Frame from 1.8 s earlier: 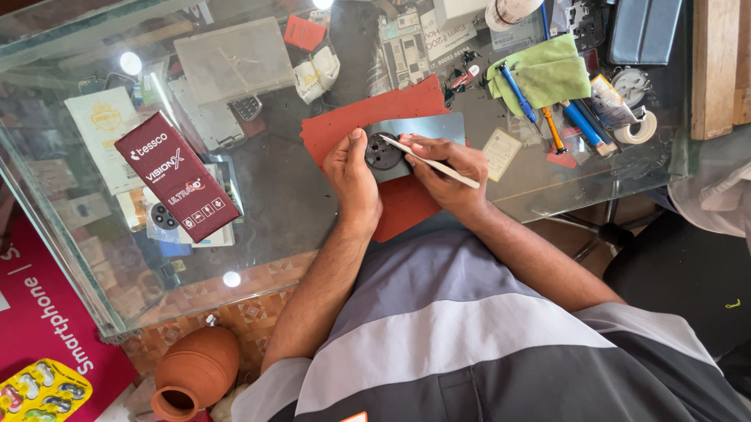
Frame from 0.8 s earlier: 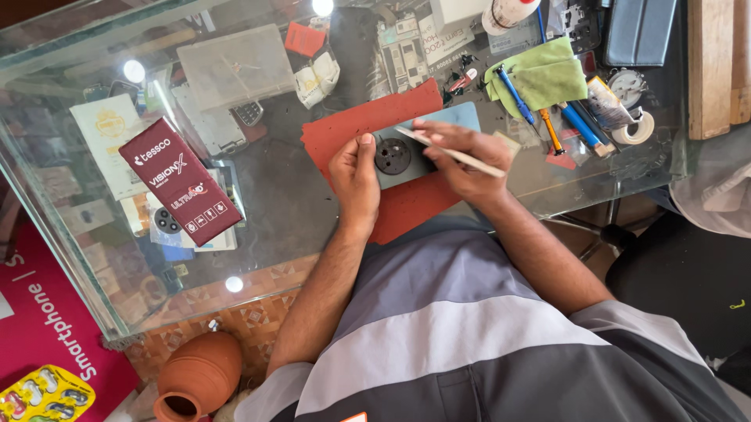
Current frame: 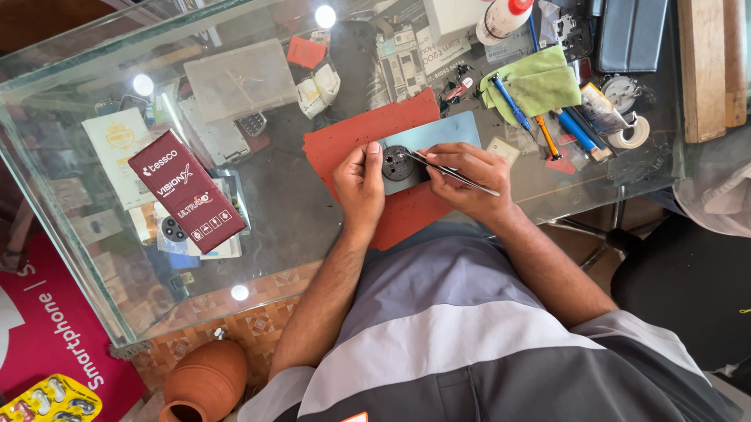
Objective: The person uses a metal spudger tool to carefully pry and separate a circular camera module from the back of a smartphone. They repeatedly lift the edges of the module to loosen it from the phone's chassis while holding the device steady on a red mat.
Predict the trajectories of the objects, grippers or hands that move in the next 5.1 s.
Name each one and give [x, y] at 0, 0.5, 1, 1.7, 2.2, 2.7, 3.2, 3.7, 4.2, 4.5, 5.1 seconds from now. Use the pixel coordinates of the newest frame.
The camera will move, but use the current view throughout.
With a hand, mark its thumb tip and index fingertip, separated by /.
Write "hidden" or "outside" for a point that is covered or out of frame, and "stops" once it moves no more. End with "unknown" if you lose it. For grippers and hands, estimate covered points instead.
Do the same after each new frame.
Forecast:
blue-green smartphone: [427, 152] [428, 152] [432, 159] [433, 160] [436, 165] stops
metal spudger tweezers: [451, 173] [445, 184] [482, 177] [424, 181] [453, 135] [427, 161] [428, 153] [430, 154] [428, 158] [418, 164] [426, 163]
left hand: [374, 145]/[381, 166] [378, 145]/[385, 164] [383, 148]/[386, 168] [387, 151]/[392, 169] [388, 153]/[390, 174] [395, 156]/[395, 175] [394, 154]/[394, 176] [389, 152]/[392, 173] [393, 155]/[392, 177] [394, 153]/[394, 174] [393, 152]/[396, 170]
right hand: [430, 166]/[431, 155] [425, 165]/[427, 162] [459, 167]/[453, 162] [413, 174]/[414, 164] [449, 133]/[455, 122] [416, 164]/[408, 149] [419, 161]/[423, 150] [426, 160]/[424, 146] [422, 167]/[422, 156] stops

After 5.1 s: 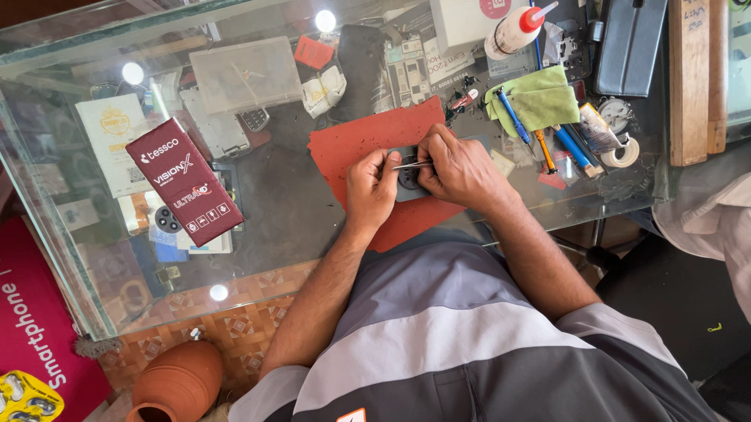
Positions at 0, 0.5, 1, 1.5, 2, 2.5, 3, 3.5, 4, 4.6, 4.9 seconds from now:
metal spudger tweezers: [428, 164] [433, 160] [453, 146] [444, 158] [427, 172] [456, 148] [467, 144] [430, 177] [426, 177] [428, 174] [482, 117]
right hand: [427, 165]/[430, 155] [431, 164]/[431, 153] [435, 147]/[442, 145] [441, 163]/[427, 145] [423, 178]/[425, 163] [441, 146]/[441, 139] [450, 149]/[445, 136] [422, 179]/[428, 166] [418, 181]/[427, 164] [419, 168]/[430, 157] [463, 123]/[469, 122]

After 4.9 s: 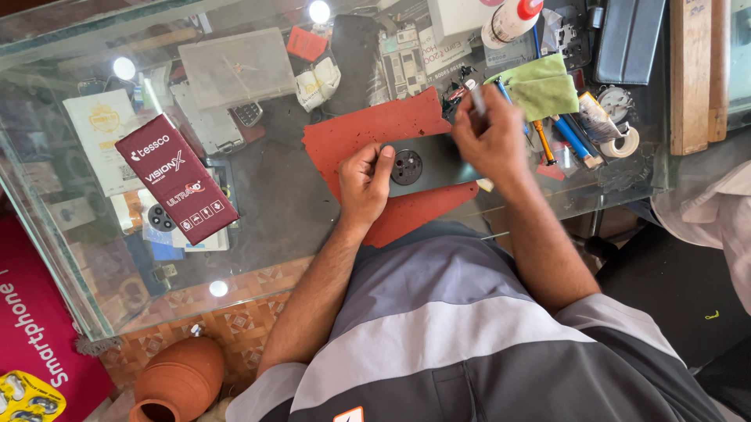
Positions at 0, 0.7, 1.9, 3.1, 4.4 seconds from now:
metal spudger tweezers: [481, 109] [429, 165] [426, 171] [421, 173] [458, 156]
left hand: [390, 148]/[392, 165] [390, 146]/[394, 158] [394, 150]/[385, 174] [393, 149]/[388, 171] [390, 154]/[401, 133]
right hand: [462, 115]/[468, 114] [422, 172]/[416, 154] [419, 176]/[423, 159] [416, 177]/[422, 164] [441, 162]/[449, 153]

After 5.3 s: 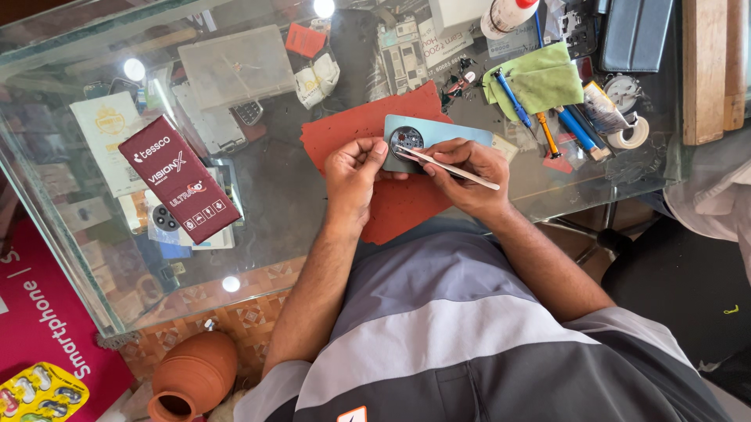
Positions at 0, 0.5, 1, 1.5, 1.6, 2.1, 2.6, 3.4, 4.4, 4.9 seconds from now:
blue-green smartphone: [437, 148] [433, 150] [429, 150] [430, 147] [430, 146] [434, 149] [432, 149] [433, 150] [440, 132] [434, 137]
metal spudger tweezers: [448, 168] [445, 165] [450, 156] [435, 172] [434, 173] [448, 163] [444, 164] [437, 172] [467, 157] [455, 164]
right hand: [429, 164]/[442, 160] [424, 159]/[442, 162] [428, 156]/[437, 155] [414, 164]/[431, 164] [412, 164]/[428, 165] [423, 158]/[436, 156] [417, 158]/[432, 159] [410, 159]/[425, 159] [446, 141]/[455, 141] [431, 160]/[439, 152]

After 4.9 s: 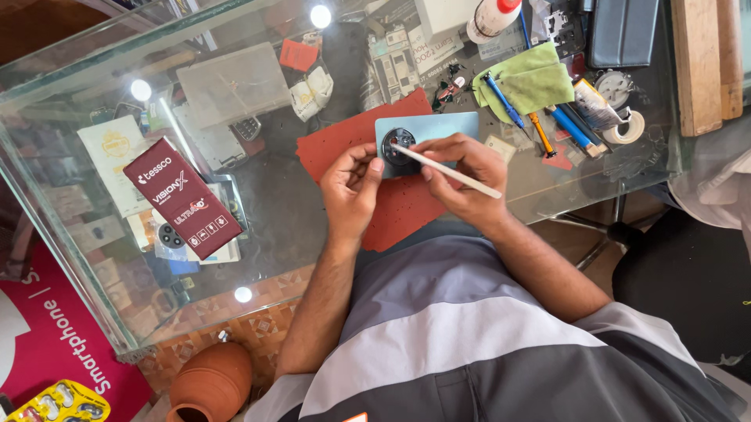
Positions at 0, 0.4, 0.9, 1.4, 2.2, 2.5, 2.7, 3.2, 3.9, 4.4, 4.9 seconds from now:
blue-green smartphone: [427, 144] [425, 151] [423, 148] [424, 146] [432, 143] [434, 142] [434, 145] [393, 197] [366, 200] [377, 193] [415, 192]
metal spudger tweezers: [447, 170] [438, 172] [424, 176] [435, 158] [423, 181] [415, 180] [409, 181] [471, 126] [446, 151] [455, 149] [482, 172]
left hand: [378, 161]/[379, 146] [371, 158]/[375, 147] [371, 154]/[377, 146] [371, 154]/[375, 145] [380, 163]/[381, 147] [381, 164]/[385, 151] [384, 165]/[387, 152] [353, 157]/[357, 148] [343, 163]/[333, 142] [352, 157]/[342, 138] [372, 166]/[364, 152]
right hand: [424, 168]/[431, 159] [414, 168]/[422, 159] [404, 166]/[415, 165] [417, 158]/[417, 152] [392, 170]/[402, 155] [394, 169]/[403, 162] [396, 165]/[408, 158] [462, 119]/[458, 109] [442, 156]/[437, 144] [451, 152]/[448, 139] [464, 181]/[487, 156]

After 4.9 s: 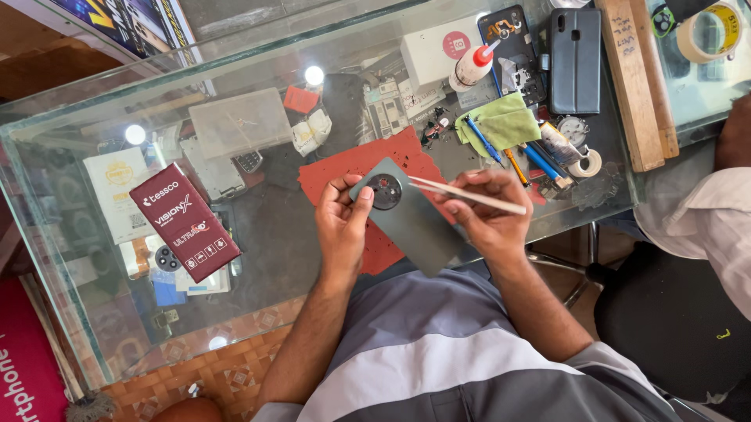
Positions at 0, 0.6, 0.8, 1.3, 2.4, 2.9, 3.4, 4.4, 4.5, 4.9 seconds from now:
blue-green smartphone: [406, 216] [416, 219] [402, 202] [407, 191] [406, 199] [385, 193] [384, 199] stops
metal spudger tweezers: [467, 195] [482, 211] [453, 186] [433, 181] [454, 163] [443, 191] [431, 187] [416, 194] [416, 198] [410, 198]
left hand: [367, 191]/[360, 179] [366, 204]/[365, 170] [371, 211]/[366, 176] [389, 214]/[382, 178] [366, 196]/[361, 167] [353, 179]/[349, 158] [389, 203]/[344, 159] [379, 194]/[348, 163] stops
right hand: [452, 203]/[471, 180] [465, 212]/[460, 194] [421, 215]/[427, 191] [409, 195]/[411, 184] [453, 173]/[452, 182] [427, 177]/[430, 161] [420, 183]/[420, 179] [396, 188]/[398, 182] [394, 191]/[400, 188] [387, 189]/[395, 187]

